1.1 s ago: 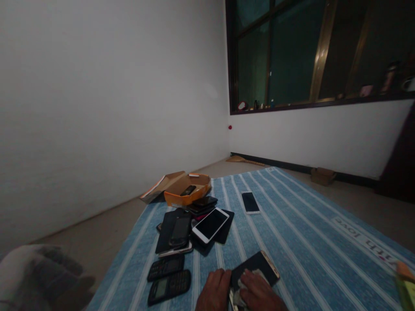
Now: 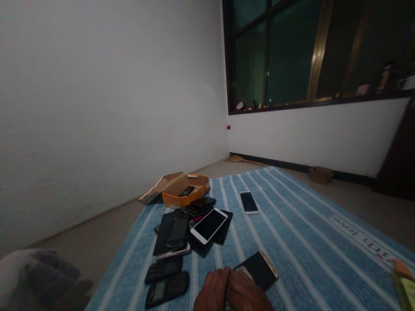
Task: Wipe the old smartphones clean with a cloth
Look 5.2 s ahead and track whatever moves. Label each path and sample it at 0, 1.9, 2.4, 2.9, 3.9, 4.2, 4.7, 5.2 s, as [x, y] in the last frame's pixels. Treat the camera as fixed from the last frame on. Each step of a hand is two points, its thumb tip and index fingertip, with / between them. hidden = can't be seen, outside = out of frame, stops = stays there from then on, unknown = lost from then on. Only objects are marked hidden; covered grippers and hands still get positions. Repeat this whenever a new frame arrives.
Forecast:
small crumpled white cloth: [239, 282] hidden hidden hidden [255, 295] [247, 299] [253, 295] [243, 301]
left hand: [227, 295]/[228, 270] [223, 295]/[229, 273] [224, 295]/[230, 272] [224, 296]/[227, 272] outside/[234, 273] [237, 310]/[235, 271] stops

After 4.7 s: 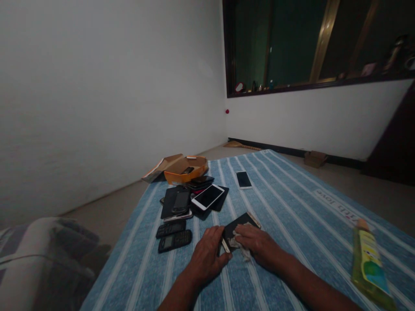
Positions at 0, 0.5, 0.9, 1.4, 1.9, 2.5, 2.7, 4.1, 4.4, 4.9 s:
small crumpled white cloth: [241, 244] [232, 247] [244, 241] [233, 250] [246, 238] [248, 238] [246, 238] [250, 232] [231, 251] [241, 232]
right hand: [241, 244]/[233, 242] [232, 253]/[223, 251] [247, 241]/[236, 239] [238, 252]/[227, 249] [250, 239]/[239, 237] [251, 235]/[240, 234] [251, 237]/[240, 235] [253, 230]/[243, 228] [238, 248]/[226, 245] [248, 229]/[235, 226]

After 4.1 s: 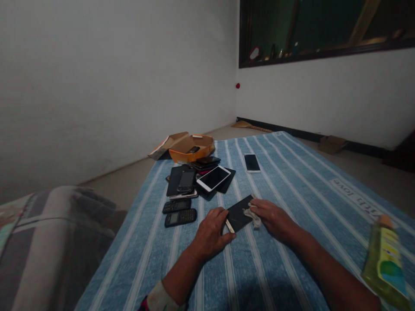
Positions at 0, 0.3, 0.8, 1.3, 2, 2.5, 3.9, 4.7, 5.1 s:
gold smartphone with black screen: [241, 213] [245, 209] [240, 212] [247, 206] [244, 205] [238, 206] [238, 199] stops
small crumpled white cloth: [254, 216] [234, 231] [244, 215] [232, 219] [229, 221] [249, 196] [255, 188] [235, 200] [238, 200]
left hand: [234, 234]/[232, 215] [231, 232]/[233, 215] [233, 234]/[232, 216] [233, 232]/[233, 216] [228, 225]/[230, 221] [229, 216]/[228, 219] [225, 204]/[223, 194] [228, 205]/[227, 199] [228, 205]/[228, 200]
right hand: [257, 215]/[246, 212] [240, 230]/[229, 226] [251, 212]/[239, 209] [239, 217]/[228, 210] [238, 224]/[224, 215] [254, 196]/[244, 192] [254, 189]/[251, 189] [240, 201]/[234, 199] [241, 201]/[236, 199]

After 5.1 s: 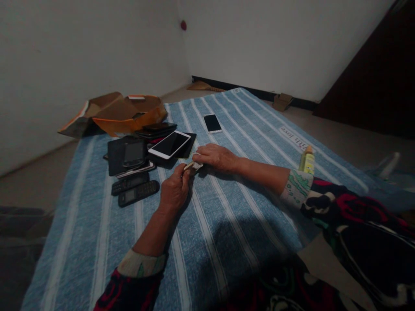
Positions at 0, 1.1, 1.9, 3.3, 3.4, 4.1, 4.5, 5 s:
small crumpled white cloth: [197, 164] hidden [218, 147] [192, 163] [194, 163] [200, 163] [192, 169] [197, 168]

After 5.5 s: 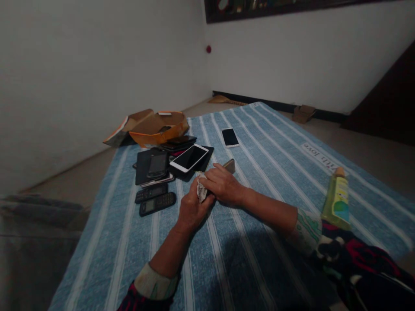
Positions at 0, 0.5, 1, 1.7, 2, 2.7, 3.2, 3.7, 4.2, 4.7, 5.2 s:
gold smartphone with black screen: [219, 175] [219, 176] [218, 178] [213, 186] [211, 188] [217, 180] [216, 182] [216, 181] [216, 186] stops
small crumpled white cloth: [202, 187] [202, 189] [209, 184] [213, 181] [208, 185] [203, 195] [203, 204] [209, 190] [215, 179] [212, 188] [211, 191]
left hand: [212, 193]/[203, 177] [204, 191]/[204, 194] [205, 189]/[207, 192] [208, 190]/[208, 197] [208, 189]/[208, 195] [199, 197]/[199, 199] [194, 192]/[199, 196] [214, 200]/[210, 186] [215, 204]/[210, 183] [219, 203]/[211, 184] [219, 203]/[212, 187]
right hand: [204, 186]/[199, 184] [208, 185]/[200, 184] [214, 178]/[209, 180] [216, 176]/[209, 178] [212, 185]/[204, 181] [213, 196]/[200, 191] [215, 202]/[201, 199] [216, 191]/[209, 185] [222, 179]/[212, 172] [218, 185]/[209, 181] [216, 188]/[207, 185]

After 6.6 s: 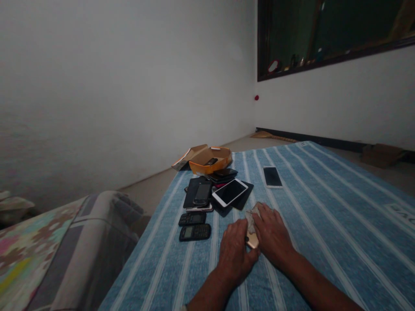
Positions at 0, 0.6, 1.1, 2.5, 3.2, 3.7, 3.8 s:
gold smartphone with black screen: [256, 229] [257, 230] [260, 223] [256, 228] [256, 226] [252, 219] [251, 216]
small crumpled white cloth: [252, 219] [253, 220] [252, 232] [252, 222] [263, 210] [267, 205] [268, 204]
left hand: [257, 246]/[254, 231] [257, 248]/[253, 229] [260, 244]/[251, 222] [256, 243]/[248, 217] [257, 246]/[245, 216] [246, 224]/[247, 238] [242, 220]/[243, 238]
right hand: [258, 224]/[252, 213] [257, 225]/[249, 216] [253, 229]/[245, 219] [260, 226]/[247, 222] [273, 211]/[262, 204] [269, 204]/[266, 198] [269, 203]/[266, 198]

